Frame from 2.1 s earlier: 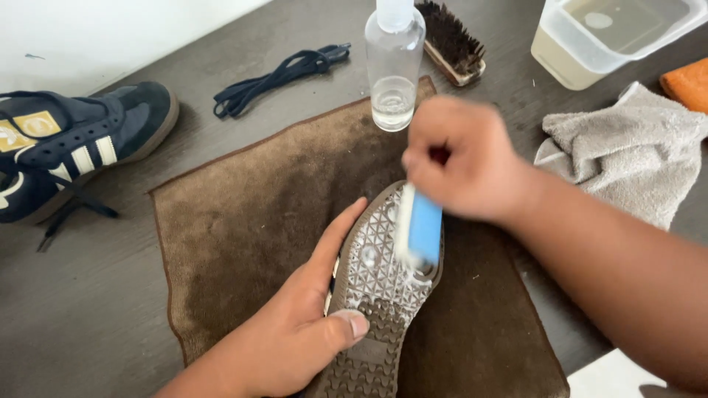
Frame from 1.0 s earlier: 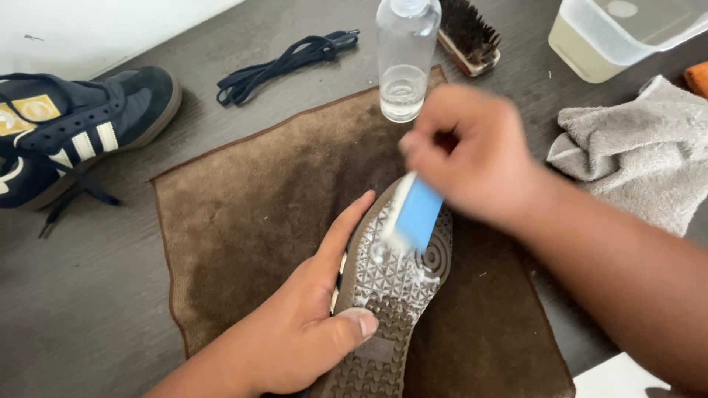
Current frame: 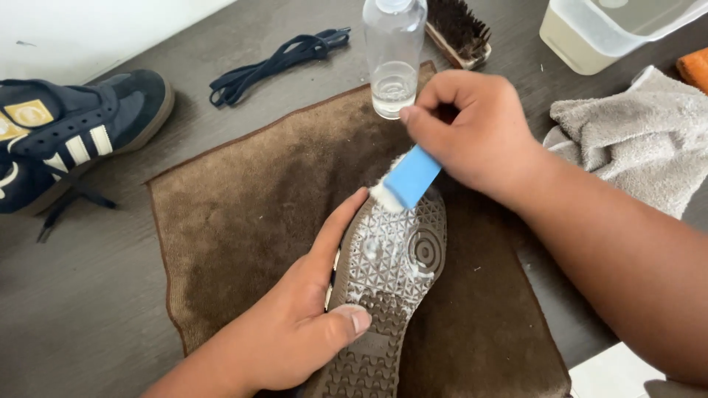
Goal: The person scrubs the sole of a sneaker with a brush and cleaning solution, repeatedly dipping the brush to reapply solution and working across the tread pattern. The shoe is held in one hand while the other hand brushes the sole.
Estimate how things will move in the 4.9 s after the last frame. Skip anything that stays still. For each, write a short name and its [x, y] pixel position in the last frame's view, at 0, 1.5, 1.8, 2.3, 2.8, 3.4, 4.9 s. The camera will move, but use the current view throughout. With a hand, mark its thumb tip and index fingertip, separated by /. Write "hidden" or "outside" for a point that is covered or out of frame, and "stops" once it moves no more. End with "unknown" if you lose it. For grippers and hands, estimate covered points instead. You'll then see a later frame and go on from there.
navy sneaker with brown rubber sole: [375, 306] [361, 296] [359, 295] [358, 293] stops
blue scrub brush with white bristles: [418, 169] [429, 176] [412, 232] [430, 181] [430, 185] [431, 204] [439, 230]
left hand: [369, 296]/[366, 185] [349, 296]/[362, 193] [345, 294]/[360, 192] [344, 291]/[357, 191] [332, 293]/[364, 192] [335, 301]/[356, 195] [341, 284]/[361, 193]
right hand: [407, 112]/[425, 128] [411, 117]/[436, 130] [377, 170]/[406, 186] [416, 125]/[432, 136] [409, 127]/[435, 138] [402, 150]/[428, 158] [407, 158]/[433, 170]

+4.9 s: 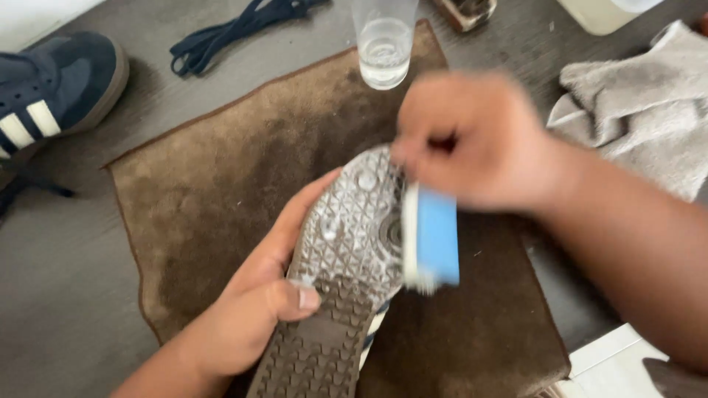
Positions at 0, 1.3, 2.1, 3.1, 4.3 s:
blue scrub brush with white bristles: [431, 216] hidden outside outside hidden

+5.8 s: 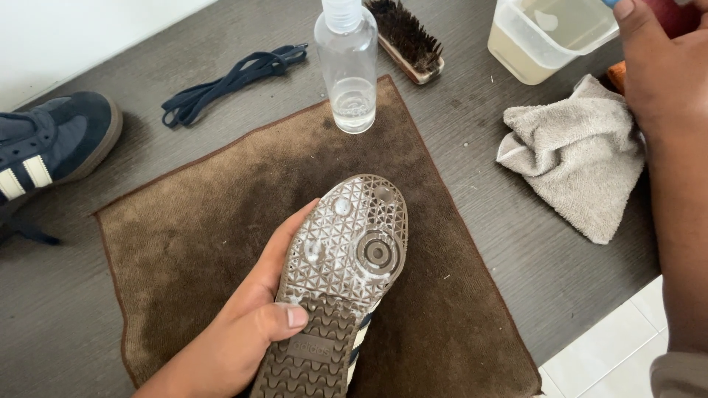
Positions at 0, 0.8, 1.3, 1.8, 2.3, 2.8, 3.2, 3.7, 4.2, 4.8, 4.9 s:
blue scrub brush with white bristles: [611, 3] [615, 4] [623, 2] [617, 3] [607, 5] [607, 5] [625, 5] outside outside [491, 181] [436, 202]
left hand: [304, 304]/[319, 206] [302, 307]/[319, 207] [302, 306]/[319, 205] [304, 302]/[319, 205] [304, 296]/[319, 205] [303, 300]/[319, 205] [306, 310]/[325, 204] [301, 313]/[321, 205] [300, 312]/[319, 204] [292, 311]/[326, 204] [288, 314]/[324, 206]
right hand: outside outside outside/[672, 23] outside outside/[645, 7] outside/[651, 11] outside outside/[679, 31] outside [489, 124]/[510, 134] [429, 152]/[463, 158]

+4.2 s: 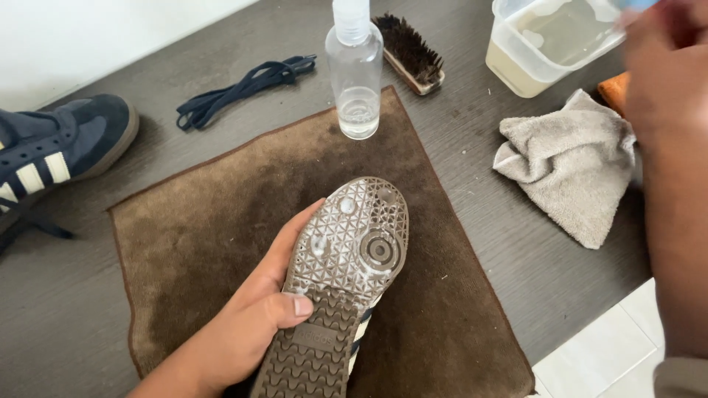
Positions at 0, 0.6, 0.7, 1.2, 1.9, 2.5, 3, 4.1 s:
navy sneaker with brown rubber sole: [326, 303] [323, 301] [319, 303] [313, 322] [334, 318] [341, 325] stops
blue scrub brush with white bristles: [639, 4] [489, 186] [437, 204] [411, 237] [423, 217] [428, 219] [427, 244] [423, 255]
left hand: [306, 304]/[325, 204] [298, 303]/[333, 204] [295, 305]/[331, 205] [294, 309]/[338, 212] [306, 321]/[349, 215] [318, 326]/[358, 221] stops
right hand: [627, 13]/outside [488, 132]/[507, 143] [431, 156]/[463, 163] [394, 177]/[412, 185] [413, 164]/[423, 172] [411, 171]/[425, 179] [406, 183]/[424, 192] [394, 193]/[413, 200]

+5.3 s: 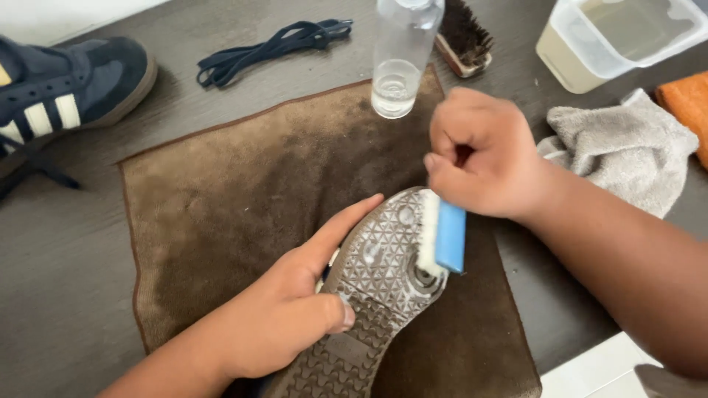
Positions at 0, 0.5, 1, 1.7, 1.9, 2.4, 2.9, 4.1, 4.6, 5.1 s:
blue scrub brush with white bristles: [446, 219] [437, 255] [459, 235] [462, 225] [459, 256] [459, 219] [448, 245] [442, 237] [448, 219] [431, 263]
right hand: [430, 163]/[450, 175] [415, 179]/[437, 190] [434, 172]/[459, 189] [436, 168]/[462, 181] [436, 175]/[456, 193] [439, 161]/[461, 177] [429, 170]/[451, 182] [423, 169]/[444, 184] [436, 153]/[464, 177] [412, 183]/[447, 209]

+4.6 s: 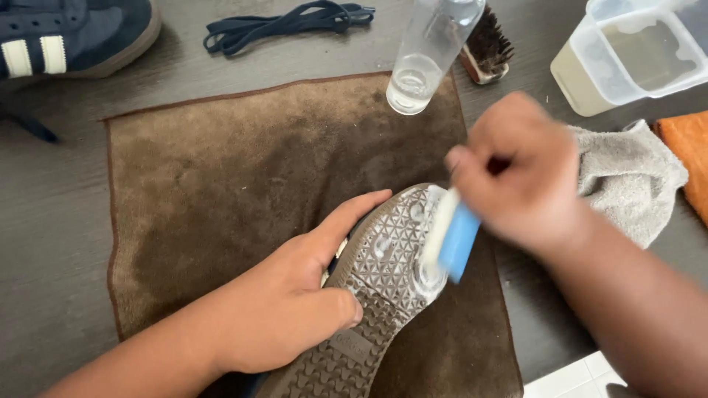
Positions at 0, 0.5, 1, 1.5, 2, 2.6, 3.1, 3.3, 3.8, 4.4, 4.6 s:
blue scrub brush with white bristles: [458, 223] [440, 264] [455, 214] [437, 266] [456, 218] [432, 285] [453, 224] [438, 291] [452, 272] [437, 310] [454, 235]
right hand: [455, 155]/[479, 183] [432, 182]/[461, 212] [455, 144]/[483, 174] [426, 183]/[462, 210] [446, 155]/[470, 178] [418, 198]/[453, 218] [444, 163]/[467, 182] [427, 201]/[454, 224] [438, 198]/[463, 219] [418, 218]/[452, 239] [443, 169]/[466, 194]

